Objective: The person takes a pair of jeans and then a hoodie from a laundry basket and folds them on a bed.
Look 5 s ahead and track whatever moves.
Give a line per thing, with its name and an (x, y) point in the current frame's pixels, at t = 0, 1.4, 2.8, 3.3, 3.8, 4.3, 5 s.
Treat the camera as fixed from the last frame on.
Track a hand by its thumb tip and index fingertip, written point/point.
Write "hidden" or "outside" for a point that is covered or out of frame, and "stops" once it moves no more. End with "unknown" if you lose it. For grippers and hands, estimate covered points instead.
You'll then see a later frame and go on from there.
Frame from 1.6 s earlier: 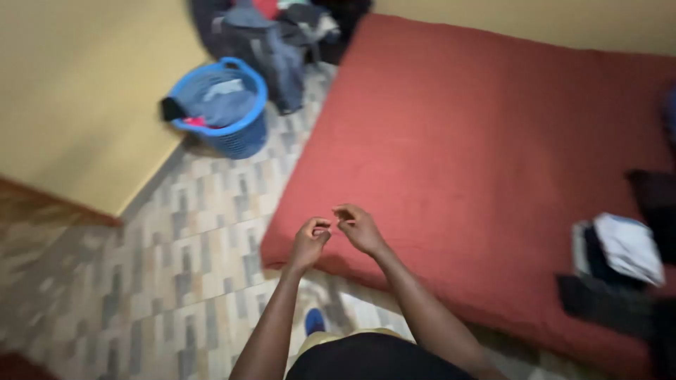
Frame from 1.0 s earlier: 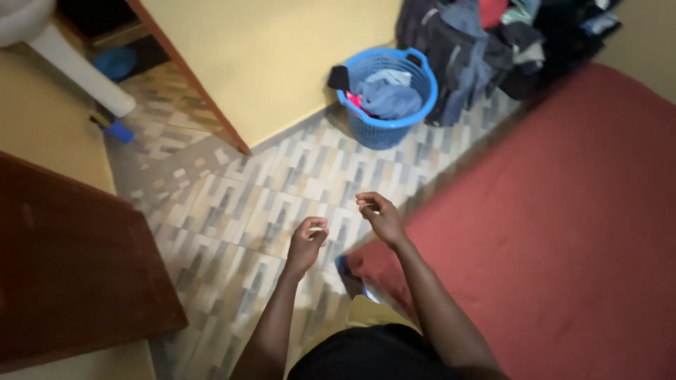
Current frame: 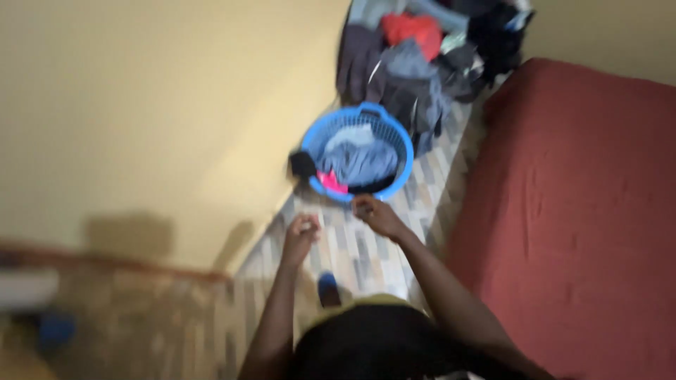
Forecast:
light blue jeans: (413, 71) (413, 71) (428, 86) (525, 50) (590, 106) outside outside
left hand: (317, 223)/(316, 215) (364, 137)/(364, 132) (399, 152)/(388, 151) (484, 91)/(459, 73) (569, 84)/(592, 98) outside outside
right hand: (354, 213)/(352, 204) (404, 100)/(405, 92) (447, 85)/(441, 82) (583, 22)/(576, 24) (655, 85)/(666, 66) outside outside

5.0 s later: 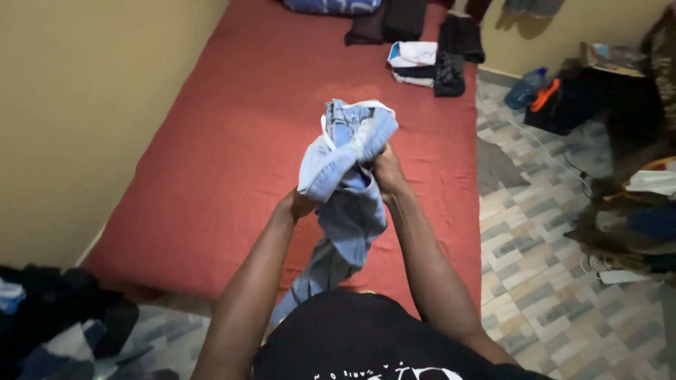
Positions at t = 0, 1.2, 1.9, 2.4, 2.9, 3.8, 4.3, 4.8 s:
light blue jeans: (344, 185) (343, 165) (319, 207) (344, 209) (341, 200) (439, 138) (382, 103) (327, 185)
left hand: (334, 182)/(341, 180) (241, 110)/(275, 110) (287, 118)/(293, 121) (335, 205)/(335, 175) (265, 168)/(267, 160) (402, 131)/(396, 130) (297, 147)/(312, 150) (207, 226)/(214, 238)
right hand: (361, 147)/(361, 130) (417, 139)/(416, 120) (369, 192)/(370, 153) (391, 158)/(384, 148) (436, 145)/(441, 135) (572, 114)/(548, 92) (406, 42)/(426, 16) (298, 202)/(303, 186)

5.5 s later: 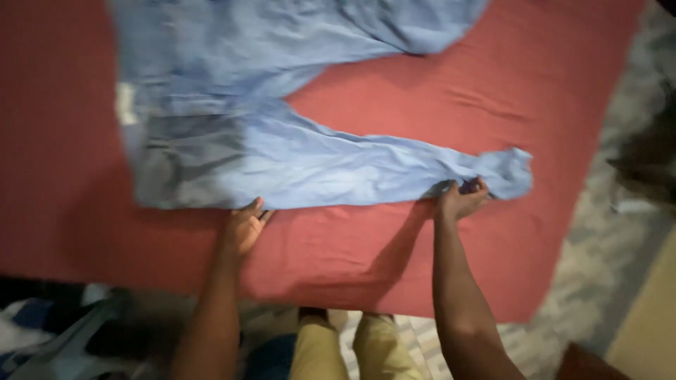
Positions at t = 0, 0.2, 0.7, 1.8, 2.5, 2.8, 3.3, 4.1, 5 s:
light blue jeans: (277, 100) (241, 90) (208, 99) (228, 87) (230, 96) (230, 96) (207, 99) (250, 89) (244, 105)
left hand: (258, 202)/(256, 187) (282, 196)/(277, 181) (304, 172)/(300, 167) (309, 123)/(312, 95) (315, 100)/(311, 74) (331, 113)/(269, 56) (335, 127)/(272, 72) (227, 85)/(223, 66) (251, 114)/(244, 103)
right hand: (455, 181)/(480, 178) (464, 170)/(485, 164) (476, 145)/(488, 147) (475, 149)/(486, 143) (498, 119)/(504, 109) (450, 30)/(457, 23) outside (553, 56)/(565, 71) (511, 43)/(519, 21)

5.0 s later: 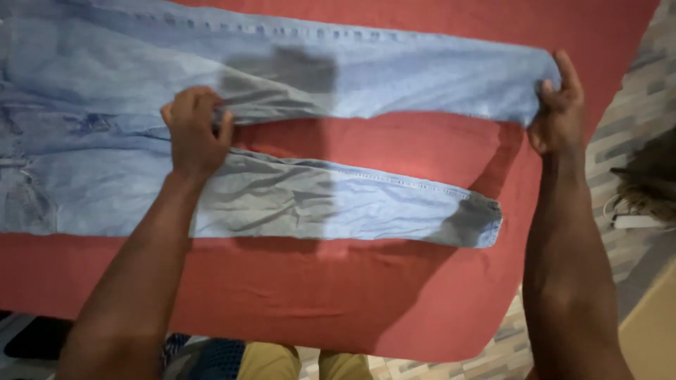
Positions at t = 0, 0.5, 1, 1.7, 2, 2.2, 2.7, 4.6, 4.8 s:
light blue jeans: (217, 111) (197, 125) (201, 96) (256, 93) (239, 97) (257, 80) (308, 89) (265, 47) (260, 44)
left hand: (229, 116)/(222, 103) (211, 47)/(200, 15) outside (274, 103)/(240, 67) (256, 160)/(235, 132) (244, 176)/(220, 148) (187, 170)/(135, 173) (98, 26)/(91, 31) (90, 27)/(73, 28)
right hand: (541, 86)/(556, 62) (524, 94)/(576, 39) (523, 93)/(560, 62) (521, 130)/(554, 102) (543, 157)/(546, 159) (532, 177)/(545, 174) (558, 212)/(543, 209) outside outside

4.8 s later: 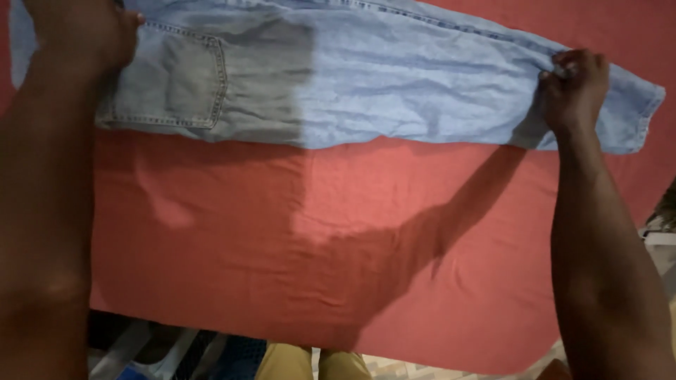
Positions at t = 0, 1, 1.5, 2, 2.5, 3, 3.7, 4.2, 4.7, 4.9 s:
light blue jeans: (322, 76) (303, 58) (303, 58) (281, 52) (232, 32) (152, 24) outside (136, 2) stops
left hand: (137, 12)/(116, 8) (289, 61)/outside (315, 82)/(289, 13) (322, 100)/(301, 22) outside outside outside (153, 170)/(110, 107) (154, 169)/(111, 107) (151, 165)/(104, 105)
right hand: (556, 86)/(561, 74) (443, 133)/(476, 111) (510, 217)/(510, 216) (501, 188)/(496, 165) (303, 32)/(299, 15) (81, 68)/(92, 7) (138, 121)/(167, 72) (156, 142)/(194, 99) (242, 106)/(241, 106) (284, 84)/(289, 86)

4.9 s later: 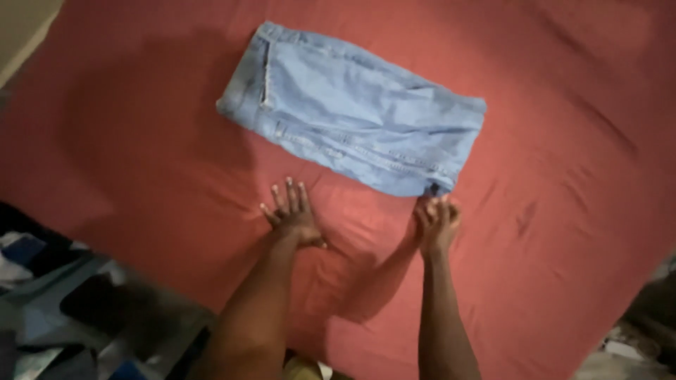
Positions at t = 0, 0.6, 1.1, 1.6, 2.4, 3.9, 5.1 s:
light blue jeans: (357, 111) (322, 119) (275, 105) (278, 113) (273, 126) (381, 73) (318, 293)
left hand: (325, 244)/(295, 181) (311, 252)/(278, 194) (308, 252)/(278, 195) (309, 260)/(276, 205) (306, 264)/(275, 211) (340, 51)/outside (283, 301)/(304, 264)
right hand: (440, 199)/(438, 197) (434, 159)/(448, 149) (229, 125)/(240, 96) (254, 140)/(266, 102) (300, 189)/(327, 169) (352, 229)/(353, 232) (390, 345)/(392, 324)

